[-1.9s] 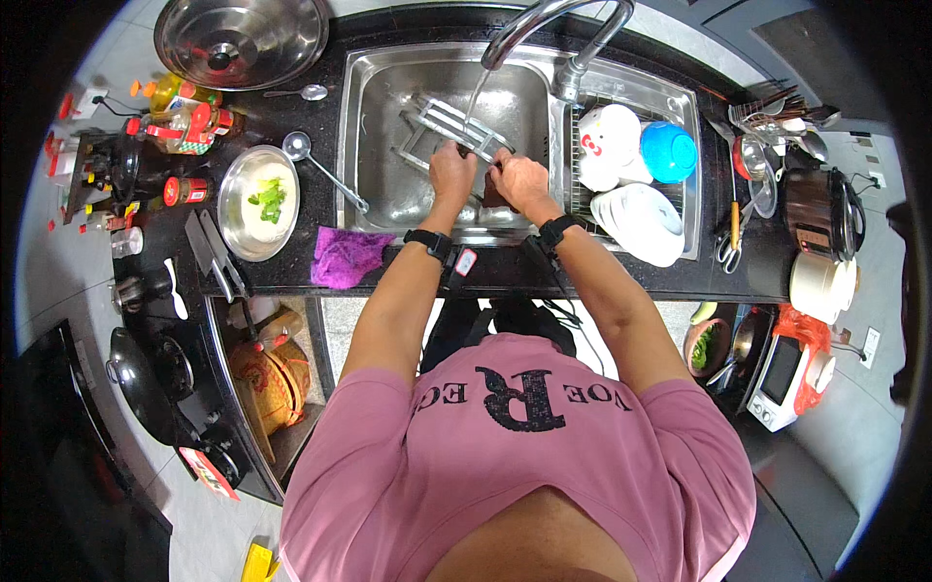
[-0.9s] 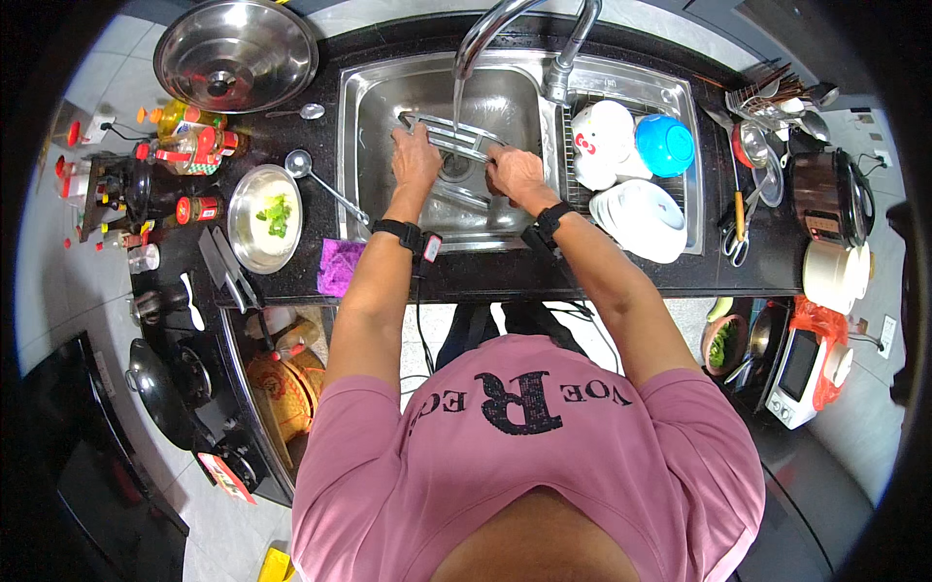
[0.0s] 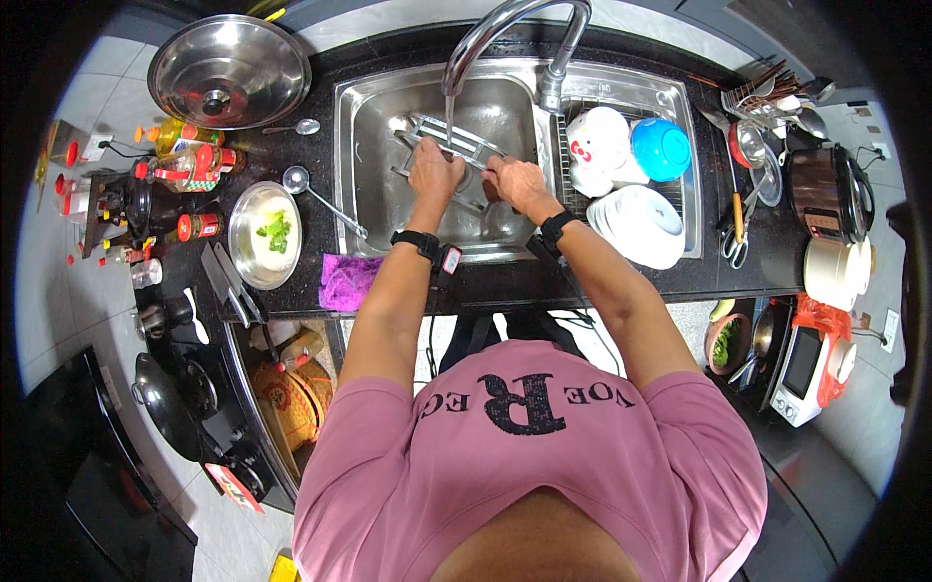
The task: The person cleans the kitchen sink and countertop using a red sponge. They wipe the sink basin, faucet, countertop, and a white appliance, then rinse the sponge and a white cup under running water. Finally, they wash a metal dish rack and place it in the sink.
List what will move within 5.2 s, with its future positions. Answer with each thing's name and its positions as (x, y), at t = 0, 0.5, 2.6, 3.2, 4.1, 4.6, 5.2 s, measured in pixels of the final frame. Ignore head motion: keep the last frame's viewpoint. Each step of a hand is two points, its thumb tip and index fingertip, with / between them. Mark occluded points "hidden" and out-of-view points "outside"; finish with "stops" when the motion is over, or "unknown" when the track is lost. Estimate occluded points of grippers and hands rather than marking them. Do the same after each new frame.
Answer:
dark red scouring cloth: (491, 188) (487, 189) (412, 166) (399, 219) (410, 221) (416, 238) (424, 229)
steel tongs: hidden hidden (391, 214) (381, 192) (408, 188) (403, 204) (410, 184)
left hand: (454, 156)/(433, 147) (435, 148)/(422, 139) (362, 250)/(342, 230) (369, 228)/(356, 208) (381, 238)/(385, 215) (400, 256)/(408, 246) (383, 249)/(394, 237)
right hand: (484, 172)/(495, 169) (480, 177)/(492, 174) (438, 150)/(452, 144) (409, 194)/(406, 190) (406, 196)/(403, 205) (403, 221)/(394, 235) (411, 206)/(411, 216)

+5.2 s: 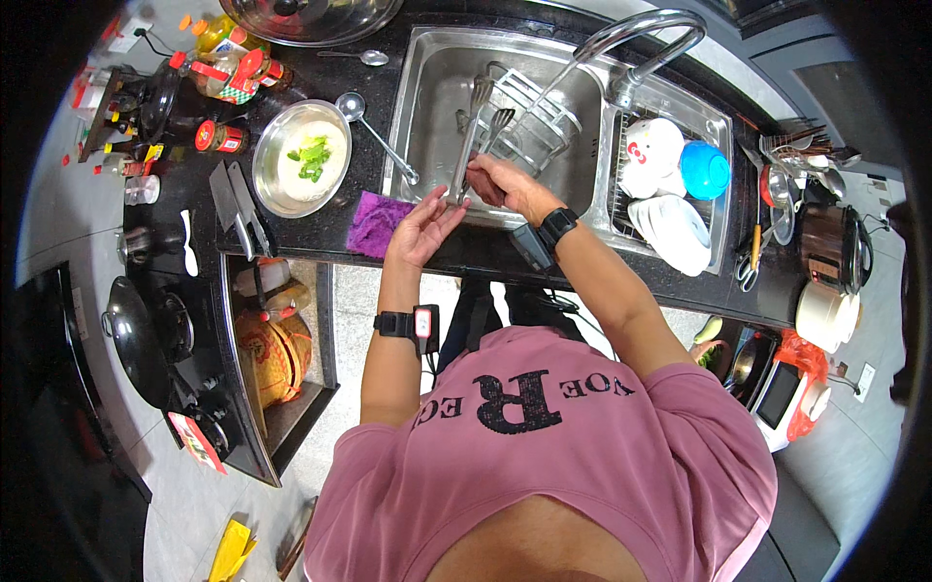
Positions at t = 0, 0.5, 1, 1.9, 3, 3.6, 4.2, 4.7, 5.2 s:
dark red scouring cloth: (485, 186) (483, 197) (489, 157) (497, 144) (523, 176) (518, 192) (518, 192) (518, 192) (508, 193)
steel tongs: (475, 140) (461, 151) (474, 171) (484, 186) (454, 190) (525, 124) (546, 102) (337, 134) (225, 211)
left hand: (433, 198)/(444, 188) (477, 217)/(451, 176) (471, 212)/(454, 184) (470, 208)/(481, 212) (439, 232)/(433, 214) (528, 164)/(523, 156) (542, 114)/(555, 129) (342, 198)/(316, 159) (235, 228)/(223, 239)
right hand: (468, 162)/(466, 172) (466, 179)/(470, 190) (476, 156)/(489, 173) (491, 148)/(504, 132) (523, 148)/(528, 154) (543, 74)/(534, 78) (543, 125)/(536, 133) (535, 152)/(531, 159) (518, 195)/(512, 189)

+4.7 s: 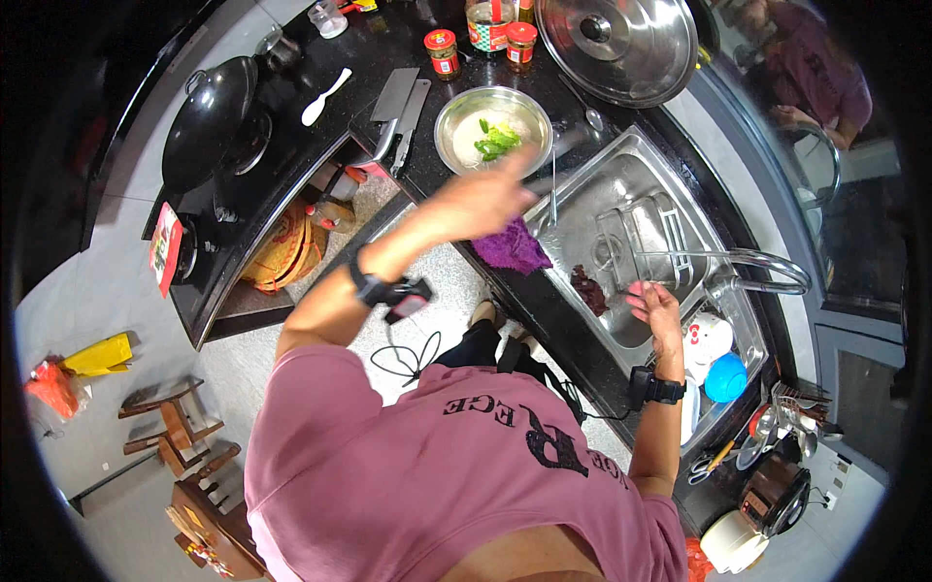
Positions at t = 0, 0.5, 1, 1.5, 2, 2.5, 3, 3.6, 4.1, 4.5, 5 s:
metal knife rack: (644, 244) (644, 244) (644, 244) (644, 244) (648, 236) (633, 263) (635, 252) (628, 269) (617, 274) (626, 288) (623, 285)
dark red scouring cloth: (588, 290) (580, 290) (575, 298) (594, 291) (619, 255) (595, 214) (628, 247) (635, 222) (625, 229) (617, 231) (602, 231)
steel tongs: (550, 151) (375, 104) (379, 107) (396, 110) stops
left hand: (527, 199)/(531, 154) (375, 125)/(354, 122) (373, 120)/(345, 108) (584, 268)/(579, 273) (632, 272)/(625, 267) (593, 207)/(585, 205) (635, 268)/(625, 260) (639, 239)/(640, 227) (639, 251)/(643, 236) (634, 237)/(626, 225) (619, 222)/(617, 215)
right hand: (645, 283)/(636, 284) (591, 297)/(589, 289) (587, 298)/(594, 299) (607, 294)/(609, 297) (657, 273)/(682, 253) (643, 304)/(667, 279) (629, 284)/(654, 276) (628, 298)/(650, 280) (629, 297)/(646, 281) (630, 281)/(648, 263) (644, 299)/(665, 285)

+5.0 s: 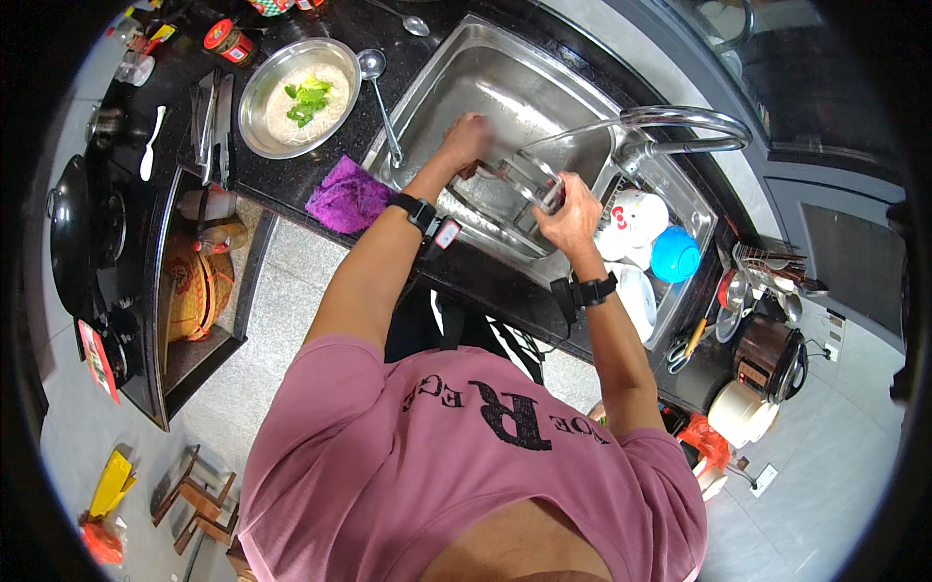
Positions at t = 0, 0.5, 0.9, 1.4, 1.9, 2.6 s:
metal knife rack: (510, 192) (515, 177) (520, 182) (527, 196) (534, 187) (534, 184)
dark red scouring cloth: (475, 140) (528, 131) (458, 140) (483, 147) (472, 156) (492, 158)
left hand: (486, 123)/(482, 117) (531, 137)/(528, 125) (462, 115)/(455, 111) (481, 151)/(484, 123) (474, 167)/(463, 143) (495, 170)/(493, 161)
right hand: (538, 201)/(558, 178) (550, 192)/(571, 171) (562, 206)/(584, 184) (570, 205)/(591, 188) (576, 196)/(597, 184) (562, 195)/(589, 176)

